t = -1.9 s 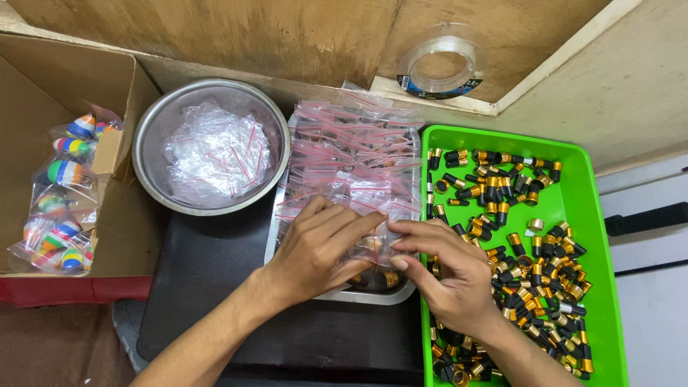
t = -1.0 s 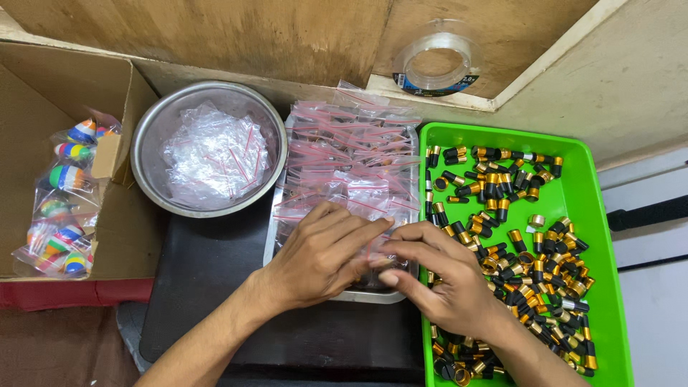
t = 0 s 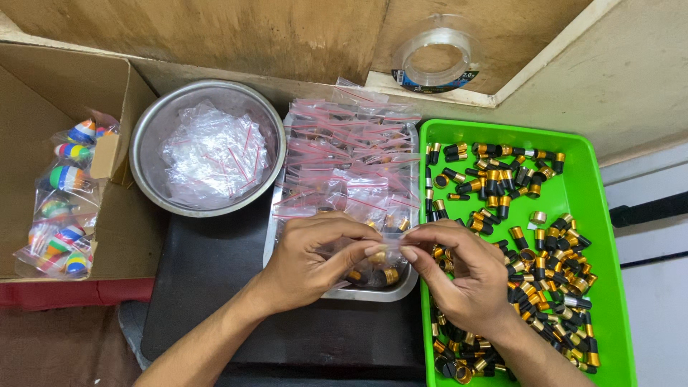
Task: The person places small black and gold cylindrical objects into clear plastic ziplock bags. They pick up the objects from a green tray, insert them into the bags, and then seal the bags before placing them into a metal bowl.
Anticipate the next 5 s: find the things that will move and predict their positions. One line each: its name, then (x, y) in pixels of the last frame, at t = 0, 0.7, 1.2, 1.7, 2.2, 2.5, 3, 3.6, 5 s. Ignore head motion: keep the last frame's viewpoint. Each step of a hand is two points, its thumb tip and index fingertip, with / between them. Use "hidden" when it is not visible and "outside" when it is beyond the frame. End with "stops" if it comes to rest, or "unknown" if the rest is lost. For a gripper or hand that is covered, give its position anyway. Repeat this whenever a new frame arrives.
clear ziplock bag containing a black and gold cap: (384, 259) (385, 262) (384, 265) (380, 248) (389, 153) (376, 150) hidden hidden (371, 150)
left hand: (373, 247)/(379, 240) (377, 254)/(386, 249) (373, 254)/(382, 250) (362, 242)/(363, 239) (332, 195)/(332, 188) (340, 205)/(339, 189) (345, 210)/(336, 200) (348, 209)/(337, 196) (215, 179)/(213, 161)
right hand: (407, 248)/(411, 239) (399, 259)/(396, 251) (400, 258)/(402, 253) (405, 245)/(409, 244) (401, 138)/(395, 130) (373, 137)/(387, 105) (337, 190)/(334, 147) (339, 186)/(334, 138) (444, 207)/(439, 192)

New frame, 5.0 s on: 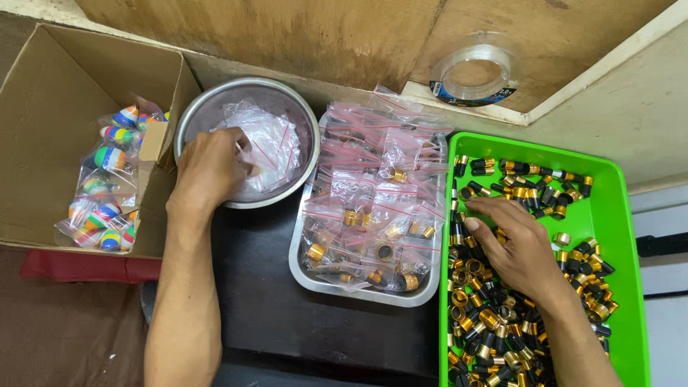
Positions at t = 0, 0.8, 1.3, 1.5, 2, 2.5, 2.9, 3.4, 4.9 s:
small clear ziplock bag: hidden (372, 228) (419, 264) (417, 271) (428, 267) (427, 260) (435, 254) (429, 257) (431, 284)
left hand: (247, 172)/(247, 154) (376, 214)/(384, 213) (421, 275)/(416, 254) (417, 267)/(414, 263) (418, 264)/(412, 265) (417, 245)/(420, 240) (421, 243)/(424, 234) (424, 259)/(433, 240) (437, 275)/(443, 256)
right hand: (469, 219)/(465, 204) (471, 235)/(461, 216) (441, 267)/(433, 257) (439, 267)/(431, 259) (469, 270)/(444, 269) (442, 273)/(441, 261) (444, 264)/(448, 245) (434, 282)/(434, 261) (442, 333)/(429, 291)

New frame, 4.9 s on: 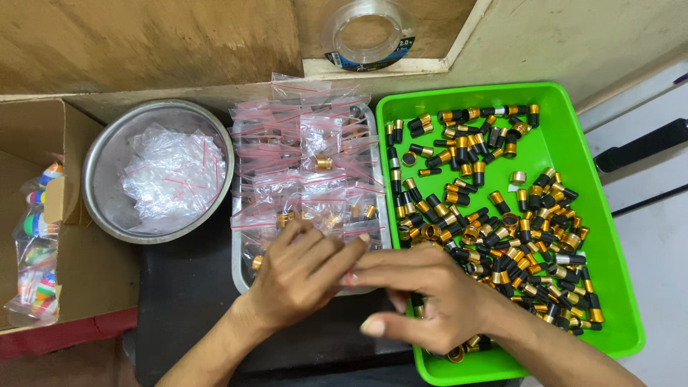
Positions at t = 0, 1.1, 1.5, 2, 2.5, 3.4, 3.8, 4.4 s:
small clear ziplock bag: (349, 275) (298, 232) (288, 214) (288, 215) (287, 220) (288, 230) (295, 228) (309, 226)
black and gold cylindrical cap: hidden (425, 204) (402, 193) (297, 210) (292, 217) (289, 235) (295, 230) (307, 236)
left hand: (354, 264)/(362, 241) (319, 251)/(292, 204) (301, 226)/(283, 187) (310, 230)/(291, 186) (317, 229)/(299, 199) (308, 247)/(308, 202) (300, 233)/(307, 212) (309, 242)/(317, 206)
right hand: (364, 326)/(347, 284) (420, 218)/(414, 197) (402, 209)/(392, 175) (301, 223)/(298, 192) (299, 227)/(297, 218) (312, 226)/(306, 217) (315, 222)/(313, 217) (337, 215)/(340, 198)

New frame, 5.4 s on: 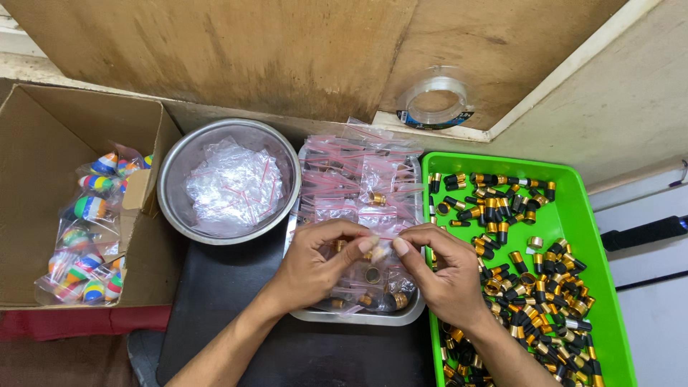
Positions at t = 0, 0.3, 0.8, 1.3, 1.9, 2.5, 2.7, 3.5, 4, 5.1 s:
small clear ziplock bag: (375, 252) (375, 255) (376, 259) (375, 251) (384, 232) (350, 174) stops
black and gold cylindrical cap: (370, 255) (370, 260) (373, 268) (369, 256) (384, 244) (348, 191) stops
left hand: (371, 244)/(376, 240) (375, 246)/(379, 241) (381, 254)/(382, 253) (368, 243)/(371, 241) (308, 195)/(318, 189) (327, 198)/(328, 181) (331, 205)/(335, 183) (306, 189)/(304, 172) (313, 188)/(310, 170) (246, 218)/(239, 197)
right hand: (399, 244)/(394, 244) (395, 246)/(394, 247) (390, 258)/(388, 252) (398, 250)/(399, 251) (409, 226)/(408, 218) (363, 163)/(365, 150) (358, 168)/(361, 150) (318, 232)/(322, 174) (443, 221)/(447, 196) (462, 235)/(464, 219)

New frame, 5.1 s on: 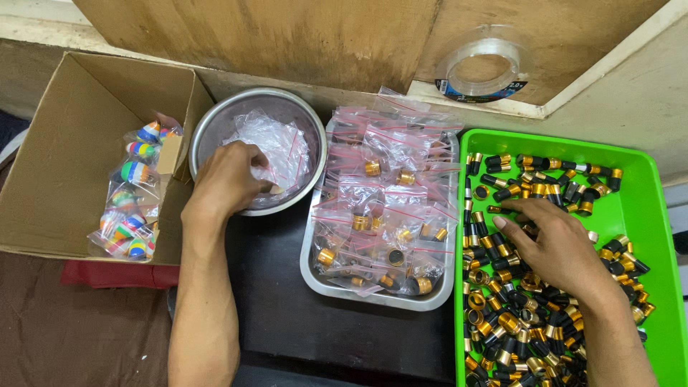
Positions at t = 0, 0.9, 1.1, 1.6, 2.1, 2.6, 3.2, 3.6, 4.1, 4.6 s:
small clear ziplock bag: hidden hidden hidden (270, 182) (274, 148) (402, 213) (431, 262) (434, 254) (435, 249) (431, 260)
left hand: (270, 191)/(265, 169) (280, 187)/(263, 172) (280, 186)/(265, 180) (272, 194)/(264, 183) (282, 137)/(268, 129) (394, 212)/(394, 209) (426, 259)/(426, 255) (425, 256)/(422, 251) (432, 251)/(425, 242) (443, 295)/(440, 234)
right hand: (499, 223)/(502, 205) (498, 224)/(502, 205) (498, 223)/(503, 205) (497, 223)/(500, 205) (500, 223)/(503, 204) (471, 242)/(464, 217) (452, 259)/(452, 272) (444, 272)/(449, 228) (442, 270)/(442, 255) (432, 294)/(427, 267)

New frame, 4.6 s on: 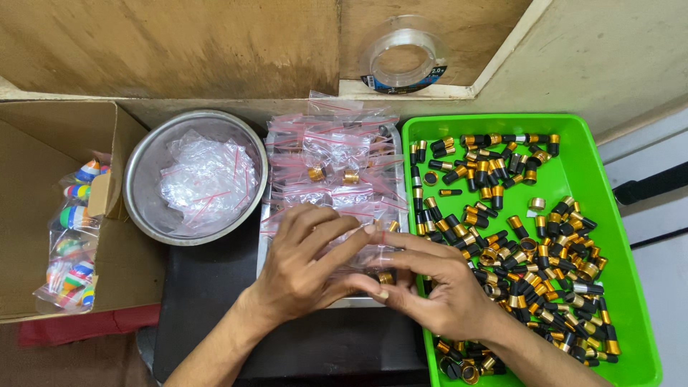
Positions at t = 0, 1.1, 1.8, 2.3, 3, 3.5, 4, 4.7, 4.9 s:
small clear ziplock bag: (371, 258) (320, 225) (310, 221) (311, 235) (327, 268) (336, 265) (350, 258) (359, 259) (358, 259)
black and gold cylindrical cap: hidden hidden hidden (501, 157) (351, 242) (349, 260) (347, 278) (352, 266) (349, 268)
left hand: (383, 291)/(371, 231) (337, 239)/(326, 198) (316, 229)/(322, 197) (296, 230)/(327, 246) (332, 267)/(365, 270) (332, 257)/(370, 251) (354, 270)/(368, 250) (346, 253)/(349, 249) (345, 258)/(348, 253)
right hand: (379, 291)/(371, 265) (466, 181)/(459, 164) (502, 153)/(495, 140) (494, 160)/(500, 152) (361, 256)/(355, 226) (352, 271)/(344, 252) (366, 254)/(361, 246) (379, 252)/(381, 234) (378, 254)/(376, 232)

